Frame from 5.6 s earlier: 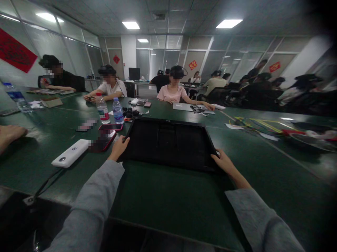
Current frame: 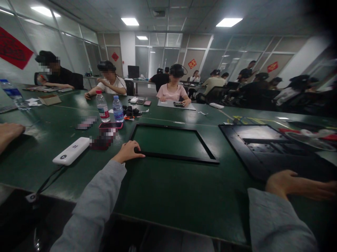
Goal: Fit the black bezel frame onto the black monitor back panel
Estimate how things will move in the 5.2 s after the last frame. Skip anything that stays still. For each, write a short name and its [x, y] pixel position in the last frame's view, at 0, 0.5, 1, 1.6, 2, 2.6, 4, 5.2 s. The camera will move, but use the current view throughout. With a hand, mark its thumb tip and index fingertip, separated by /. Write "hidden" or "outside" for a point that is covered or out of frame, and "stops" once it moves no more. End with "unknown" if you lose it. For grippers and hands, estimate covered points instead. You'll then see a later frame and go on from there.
black bezel frame: [170, 143] [167, 139] [173, 128] [172, 130] [174, 133] [172, 135] [173, 137] [166, 139]
black monitor back panel: hidden hidden [223, 144] [172, 137] [172, 137] [172, 136] [173, 138] [166, 140]
left hand: [179, 156]/[174, 152] [179, 150]/[173, 146] [178, 143]/[172, 141] [179, 144]/[173, 140] [181, 149]/[175, 145] [170, 138]/[164, 130] [167, 139]/[166, 136] [162, 139]/[159, 137]

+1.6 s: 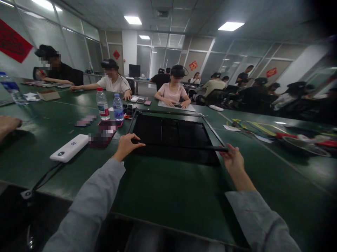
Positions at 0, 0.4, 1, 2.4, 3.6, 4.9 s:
black bezel frame: [173, 129] [174, 132] [172, 134] [173, 136] [165, 138] [164, 136]
left hand: [179, 143]/[173, 140] [181, 148]/[175, 144] [170, 137]/[164, 129] [167, 137]/[166, 134] [162, 138]/[159, 136] [159, 134]/[157, 135]
right hand: [272, 144]/[262, 144] [250, 149]/[253, 142] [248, 152]/[250, 146] [250, 152]/[251, 147] [244, 153]/[245, 148] [241, 150]/[242, 144]

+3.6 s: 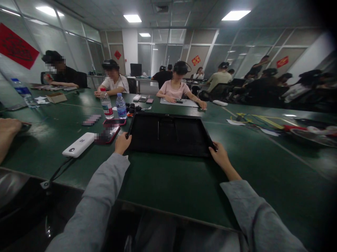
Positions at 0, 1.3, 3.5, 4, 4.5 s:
black monitor back panel: [168, 135] [168, 133] [274, 145] stops

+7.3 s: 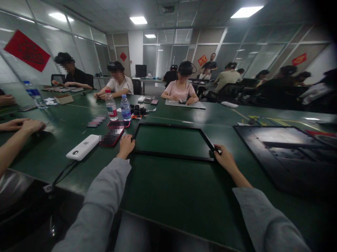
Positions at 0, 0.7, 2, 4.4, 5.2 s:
black bezel frame: [172, 141] [172, 142] [171, 142] [179, 114] [181, 123]
black monitor back panel: [290, 153] [290, 153] [290, 153] [178, 135] [179, 129]
left hand: [168, 139]/[168, 136] [168, 139]/[168, 136] [168, 140]/[169, 137] [181, 138]/[175, 137] [186, 139]/[180, 136]
right hand: [252, 151]/[250, 145] [251, 152]/[249, 143] [253, 153]/[248, 148] [257, 151]/[260, 144] [266, 142]/[264, 144]

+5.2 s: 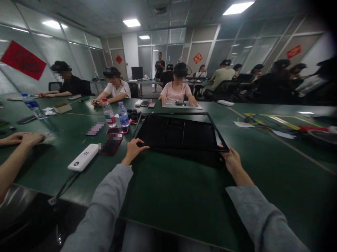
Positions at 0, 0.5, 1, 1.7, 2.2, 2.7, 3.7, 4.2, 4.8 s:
black bezel frame: [178, 130] [178, 134] [172, 138] [172, 140] [172, 139] [171, 140] stops
black monitor back panel: [176, 136] [176, 136] [172, 139] [172, 141] [172, 140] [171, 141] stops
left hand: [183, 146]/[177, 143] [185, 147]/[180, 144] [185, 156]/[178, 153] [183, 152]/[177, 153] [168, 143]/[166, 139] [167, 144]/[166, 140] [165, 143]/[163, 142] stops
right hand: [260, 145]/[258, 146] [249, 146]/[251, 142] [250, 147]/[250, 140] [251, 151]/[252, 143] [251, 151]/[252, 144] [251, 151]/[252, 144] [248, 151]/[248, 142] stops

